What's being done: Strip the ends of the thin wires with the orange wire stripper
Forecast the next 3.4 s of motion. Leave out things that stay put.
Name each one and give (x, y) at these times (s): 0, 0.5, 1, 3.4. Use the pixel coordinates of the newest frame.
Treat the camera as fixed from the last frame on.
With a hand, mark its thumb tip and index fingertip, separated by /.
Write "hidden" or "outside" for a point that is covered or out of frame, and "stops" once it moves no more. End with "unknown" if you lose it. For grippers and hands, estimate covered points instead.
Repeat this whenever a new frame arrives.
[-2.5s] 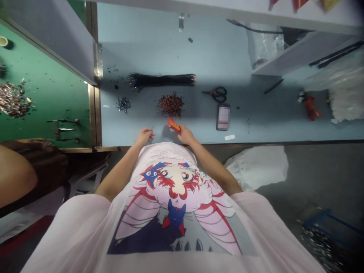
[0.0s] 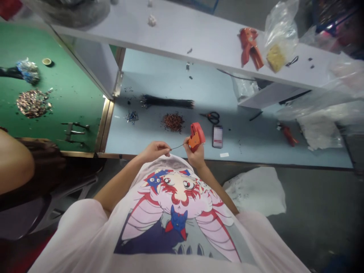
orange wire stripper: (196, 138) (194, 141) hidden (201, 130)
thin black wire: (175, 148) (176, 151) (173, 145) (187, 141)
left hand: (171, 151)/(170, 152) (173, 152)/(169, 152) (168, 152)/(167, 150) (183, 143)/(185, 144)

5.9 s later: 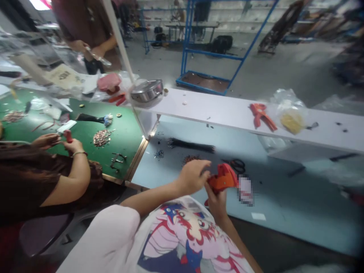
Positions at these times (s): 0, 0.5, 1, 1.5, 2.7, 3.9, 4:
orange wire stripper: (223, 180) (215, 177) (217, 176) (210, 174) (209, 177) (207, 174) (206, 174)
thin black wire: (206, 173) (197, 179) (195, 181) (188, 170) (186, 167) (189, 166) (190, 166)
left hand: (207, 172)/(211, 164) (195, 181)/(194, 177) (193, 184)/(190, 183) (189, 171)/(189, 172) (190, 170)/(191, 169) (193, 173)/(191, 166) (196, 176)/(195, 168)
right hand: (204, 179)/(205, 176) (200, 180)/(200, 179) (202, 180)/(202, 179) (203, 183)/(199, 182) (203, 189)/(202, 196) (199, 186)/(200, 192) (200, 185)/(199, 188)

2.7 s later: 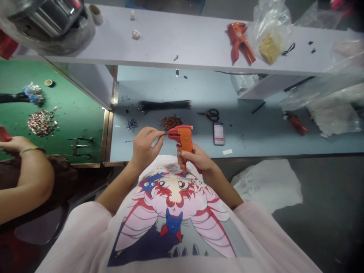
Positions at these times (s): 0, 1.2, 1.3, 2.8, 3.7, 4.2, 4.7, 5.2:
orange wire stripper: (184, 139) (183, 136) (181, 136) (177, 140) (179, 135) (194, 127) (194, 124) (194, 115)
thin black wire: (158, 135) (162, 132) (163, 132) (156, 136) (159, 133) (160, 136) (162, 141) (152, 129)
left hand: (163, 137)/(164, 135) (168, 139)/(165, 132) (171, 142)/(169, 132) (151, 134)/(152, 130) (156, 136)/(157, 136) (157, 139)/(159, 139) (157, 144)/(158, 143) (149, 133)/(151, 132)
right hand: (180, 153)/(181, 159) (176, 151)/(178, 156) (176, 150)/(176, 153) (179, 163)/(173, 157) (177, 152)/(177, 152) (180, 146)/(182, 140) (178, 141)/(182, 135) (183, 128)/(189, 120)

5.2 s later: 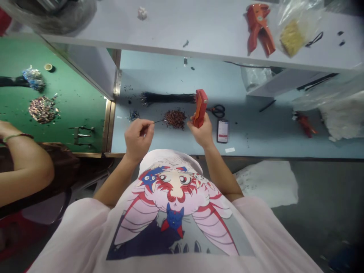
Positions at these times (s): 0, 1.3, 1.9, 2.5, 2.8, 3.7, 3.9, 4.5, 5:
orange wire stripper: (200, 109) (189, 129) (205, 114) (202, 115) (220, 101) (191, 129) stops
thin black wire: (155, 122) (166, 123) (165, 128) (171, 132) (150, 121) (166, 124) (166, 124) (167, 125) (162, 121)
left hand: (152, 126)/(154, 125) (164, 126)/(164, 127) (163, 130)/(164, 129) (165, 135)/(167, 135) (146, 125)/(147, 125) (162, 126)/(164, 128) (163, 127)/(164, 128) (164, 127)/(165, 128) (159, 125)/(160, 125)
right hand: (188, 123)/(194, 115) (182, 148)/(184, 150) (186, 136)/(188, 128) (183, 130)/(185, 126) (197, 117)/(201, 112) (187, 152)/(180, 144) (188, 153)/(180, 145) (185, 150)/(183, 150) (187, 148)/(181, 140)

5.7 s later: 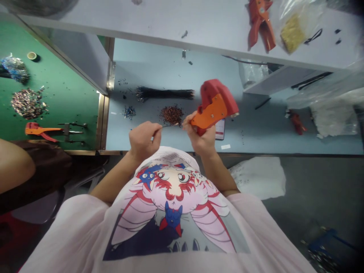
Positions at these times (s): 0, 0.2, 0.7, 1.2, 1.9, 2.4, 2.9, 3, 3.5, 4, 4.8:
orange wire stripper: (212, 110) (233, 95) (193, 108) (181, 123) (184, 124) (184, 125) (186, 120) (186, 118) (189, 120) (186, 125) (185, 130)
thin black wire: (166, 126) (150, 120) (157, 118) (168, 124) (173, 129) (173, 129) (173, 125) (172, 123) (159, 118) (162, 117) (165, 123)
left hand: (158, 130)/(161, 130) (145, 124)/(146, 125) (156, 121)/(155, 122) (168, 125)/(167, 124) (173, 131)/(177, 131) (172, 132)/(177, 131) (171, 128)/(174, 126) (169, 126)/(171, 124) (157, 121)/(159, 121) (160, 119)/(161, 119) (162, 126)/(164, 125)
right hand: (187, 124)/(190, 119) (201, 111)/(204, 107) (185, 124)/(187, 118) (184, 141)/(175, 137) (186, 139)/(181, 143) (185, 138)/(182, 144) (183, 126)/(182, 138) (184, 123)/(181, 133) (182, 131)/(186, 128) (180, 139)/(178, 134) (181, 147)/(177, 149)

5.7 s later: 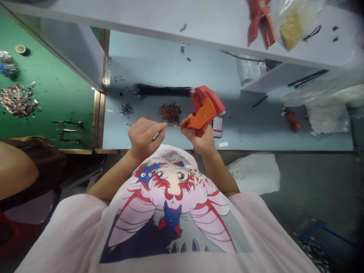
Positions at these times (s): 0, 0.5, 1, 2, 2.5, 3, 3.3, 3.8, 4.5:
orange wire stripper: (204, 111) (230, 98) (183, 122) (179, 122) (199, 112) (208, 108) (218, 96) (183, 111) (187, 121)
thin black wire: (169, 125) (155, 121) (157, 114) (159, 117) (164, 121) (169, 124) (149, 115) (154, 114) (169, 121)
left hand: (164, 130)/(166, 128) (151, 125)/(153, 124) (154, 117)/(156, 117) (157, 121)/(160, 118) (159, 128)/(163, 124) (160, 129)/(164, 127) (146, 120)/(146, 121) (153, 120)/(150, 120) (166, 125)/(165, 124)
right hand: (183, 130)/(185, 123) (197, 114)/(201, 109) (177, 143)/(174, 137) (174, 140)/(178, 144) (178, 130)/(181, 123) (187, 120)/(189, 116) (197, 111)/(202, 106) (184, 126)/(185, 115) (188, 135)/(179, 128)

